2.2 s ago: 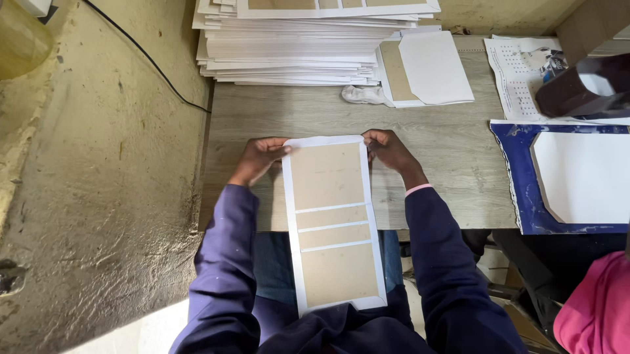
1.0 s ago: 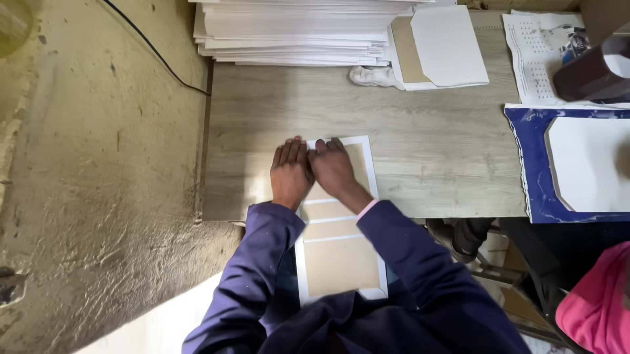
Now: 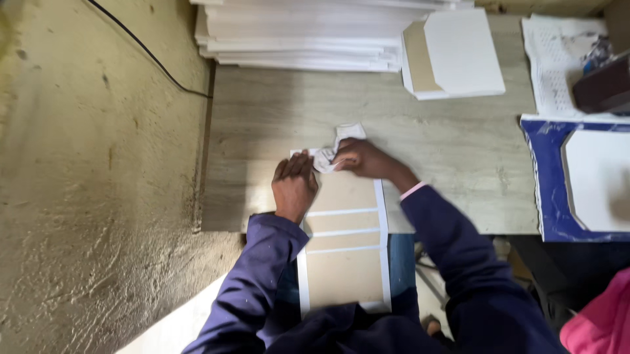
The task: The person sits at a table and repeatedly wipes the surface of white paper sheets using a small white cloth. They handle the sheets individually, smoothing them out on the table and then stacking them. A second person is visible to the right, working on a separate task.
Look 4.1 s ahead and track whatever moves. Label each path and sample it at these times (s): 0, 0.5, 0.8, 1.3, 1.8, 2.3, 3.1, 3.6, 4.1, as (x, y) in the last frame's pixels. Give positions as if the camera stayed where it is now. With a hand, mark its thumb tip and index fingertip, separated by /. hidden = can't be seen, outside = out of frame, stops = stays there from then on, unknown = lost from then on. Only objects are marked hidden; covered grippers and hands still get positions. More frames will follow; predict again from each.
white paper-covered cardboard cover: (342, 230) (342, 230) (342, 230) (342, 235) (328, 213) (343, 182) (334, 163) stops
small white cloth: (335, 149) (351, 147) (329, 142) (415, 151) (417, 153) (448, 152) (370, 158) (376, 137) (360, 121)
left hand: (308, 168)/(313, 157) (306, 168)/(311, 159) (304, 169)/(310, 161) (302, 253)/(287, 246) (305, 208)/(286, 172) (361, 231)/(371, 216) (331, 166)/(301, 144) (330, 167)/(299, 146) (334, 166)/(302, 141)
right hand: (333, 168)/(335, 167) (359, 154)/(361, 147) (318, 160)/(320, 159) (407, 163)/(410, 158) (406, 163)/(409, 158) (453, 157)/(456, 155) (365, 162)/(367, 156) (373, 144)/(379, 131) (358, 129)/(363, 124)

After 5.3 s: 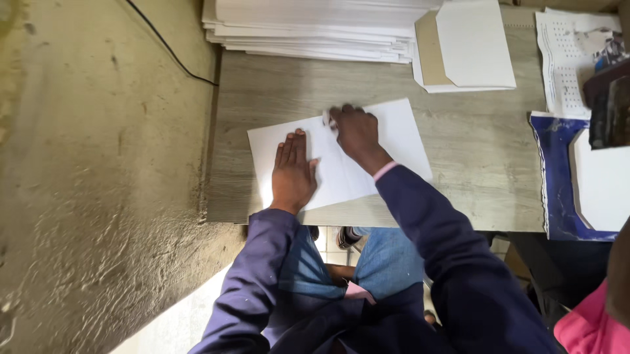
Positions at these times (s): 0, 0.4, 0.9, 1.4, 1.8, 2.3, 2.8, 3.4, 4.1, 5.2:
white paper-covered cardboard cover: (340, 157) (337, 146) (341, 150) (345, 155) (343, 155) (348, 153) (351, 158) (345, 174) (349, 166) (350, 173)
small white cloth: (330, 118) (338, 186) (327, 127) (320, 135) (400, 154) (333, 98) (344, 120) (278, 198) (417, 157) (299, 171)
left hand: (316, 159)/(301, 134) (316, 155)/(293, 132) (309, 160)/(295, 135) (313, 164)/(305, 140) (314, 166)/(307, 143) (358, 173)/(353, 154) (268, 166)/(265, 143) (268, 159)/(268, 140) (296, 165)/(270, 142) (294, 185)/(299, 163)
right hand: (339, 122)/(332, 119) (348, 195)/(343, 190) (325, 132)/(327, 128) (316, 142)/(320, 134) (396, 161)/(403, 156) (331, 116)/(328, 109) (344, 129)/(349, 120) (284, 205)/(281, 198) (410, 167)/(421, 167) (305, 244)/(308, 196)

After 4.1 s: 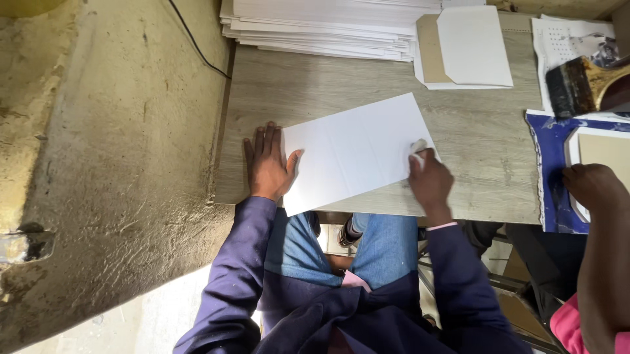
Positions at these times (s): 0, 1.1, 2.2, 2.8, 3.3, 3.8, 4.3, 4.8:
white paper-covered cardboard cover: (352, 153) (353, 157) outside outside outside stops
small white cloth: (417, 151) (304, 162) (254, 166) (253, 167) (253, 168) (254, 166) (322, 128) (319, 127)
white paper-covered cardboard cover: (462, 48) (462, 48) (462, 48) (462, 48) (462, 48) (465, 64) (413, 202) (368, 222)
left hand: (302, 150)/(278, 129) (300, 171)/(304, 150) (252, 178)/(248, 159) (251, 173)/(247, 155) (252, 176)/(249, 154) (255, 172)/(249, 153) (340, 137)/(320, 106) (333, 242)/(323, 232)
right hand: (411, 158)/(421, 159) (309, 224)/(312, 178) outside outside (510, 69)/(525, 65) (498, 78)/(498, 97) (456, 230)/(448, 219) (414, 227)/(403, 214)

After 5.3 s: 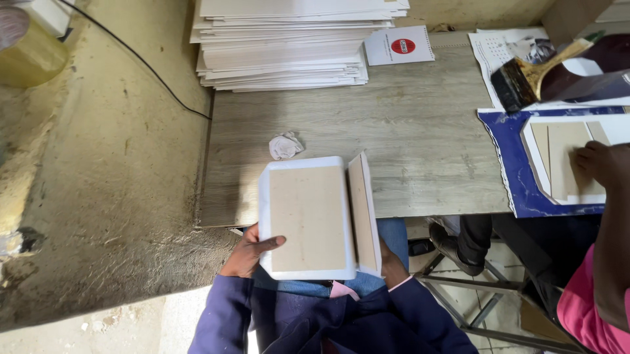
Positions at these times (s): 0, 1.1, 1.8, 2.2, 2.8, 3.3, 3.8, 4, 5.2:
small white cloth: (285, 147) (306, 121) (326, 97) (326, 97) (326, 97) (326, 97) (326, 97) (326, 97) (291, 134)
white paper-covered cardboard cover: (330, 218) (323, 213) (322, 190) stops
left hand: (287, 241)/(286, 223) (304, 146)/(301, 133) (264, 160)/(258, 157) (271, 160)/(276, 155) (322, 172)/(318, 157) (313, 172)/(312, 158) (297, 168)/(287, 154) (293, 166)/(288, 156) (283, 168)/(277, 156)
right hand: (387, 218)/(361, 223) (384, 181)/(382, 181) (380, 149)/(383, 141) (311, 172)/(322, 149) (321, 170)/(324, 154) (323, 172)/(327, 167) (328, 173)/(338, 165) (337, 168)/(352, 148) (283, 148)/(282, 125)

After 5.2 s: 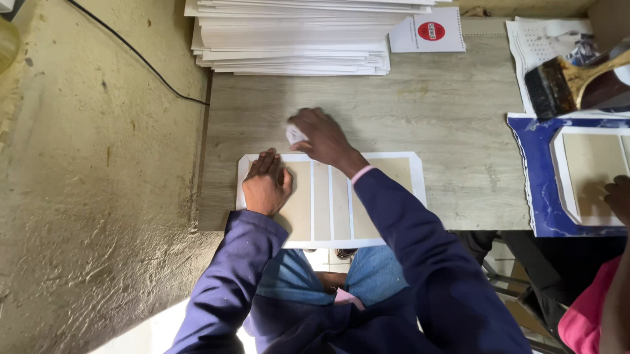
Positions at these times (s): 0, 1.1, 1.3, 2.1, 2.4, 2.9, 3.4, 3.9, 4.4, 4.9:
small white cloth: (297, 133) (303, 130) (271, 115) (299, 105) stops
white paper-covered cardboard cover: (331, 201) (330, 202) (328, 204) (333, 222) (341, 223) (334, 188) (331, 191) stops
left hand: (285, 169)/(280, 155) (290, 176)/(289, 170) (288, 186)/(291, 185) (293, 204)/(291, 200) (317, 249)/(295, 201) (268, 154)/(264, 147) (319, 164)/(319, 153) (319, 175)/(317, 153) (306, 179)/(288, 156) (295, 178)/(285, 149)
right hand: (288, 148)/(287, 120) (311, 159)/(311, 158) (286, 132)/(281, 126) (290, 220)/(269, 167) (353, 197)/(347, 182) (397, 145)/(400, 136) (321, 169)/(330, 144) (325, 170)/(331, 165) (333, 170)/(354, 158) (348, 170)/(380, 155)

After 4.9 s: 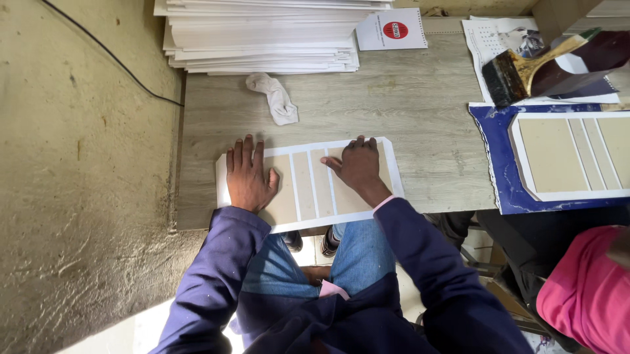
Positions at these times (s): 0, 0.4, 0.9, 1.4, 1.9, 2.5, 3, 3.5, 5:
small white cloth: (276, 97) (276, 97) (343, 123) (326, 111) (310, 114) (232, 143) (316, 163) (284, 88) (284, 88)
white paper-covered cardboard cover: (310, 185) (309, 185) (311, 186) (310, 184) (308, 185) (309, 184) (307, 220) (284, 214) (289, 228)
left hand: (273, 170)/(261, 143) (270, 166)/(262, 153) (264, 166)/(261, 153) (265, 166)/(261, 154) (263, 165)/(253, 148) (291, 186)/(276, 194) (231, 207)/(230, 207) (241, 142)/(235, 127) (224, 165)/(231, 158)
right hand: (324, 160)/(354, 145) (302, 178)/(317, 159) (340, 139)/(347, 126) (320, 133)/(328, 130) (309, 139)/(315, 132) (228, 151)/(237, 145) (323, 186)/(332, 183) (324, 138)/(323, 135) (324, 136)/(322, 137)

